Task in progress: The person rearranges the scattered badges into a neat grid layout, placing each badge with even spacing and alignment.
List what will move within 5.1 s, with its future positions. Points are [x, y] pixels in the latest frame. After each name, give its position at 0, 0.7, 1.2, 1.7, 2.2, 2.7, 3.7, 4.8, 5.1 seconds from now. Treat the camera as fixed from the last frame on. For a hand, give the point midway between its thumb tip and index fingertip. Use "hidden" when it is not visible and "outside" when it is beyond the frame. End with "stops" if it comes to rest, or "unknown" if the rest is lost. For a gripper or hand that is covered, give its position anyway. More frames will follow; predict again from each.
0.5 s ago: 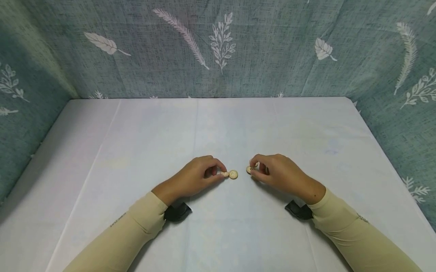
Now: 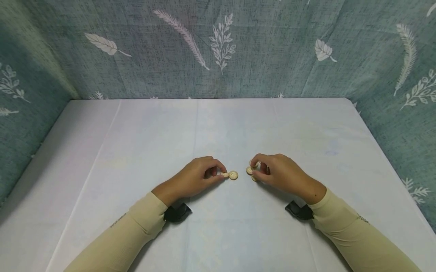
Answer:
round cream badge: [250, 171] [250, 171] [249, 171] [249, 172] [272, 148] [275, 150] [273, 152] stops
right hand: [247, 171] [246, 173] [243, 173] [244, 171] [264, 149] [268, 151] [264, 151] [226, 177] [226, 178]

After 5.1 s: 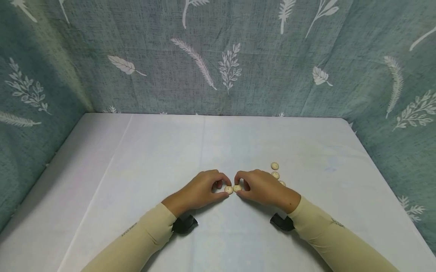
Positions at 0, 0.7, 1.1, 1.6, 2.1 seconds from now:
round cream badge: [237, 188] [252, 172] [264, 164] [264, 167] [264, 167]
round cream badge: [229, 190] [229, 190] [229, 190] [229, 190] [253, 167]
left hand: [224, 190] [224, 191] [224, 191] [226, 190] [248, 167]
right hand: [231, 189] [246, 173] [257, 165] [258, 166] [259, 160]

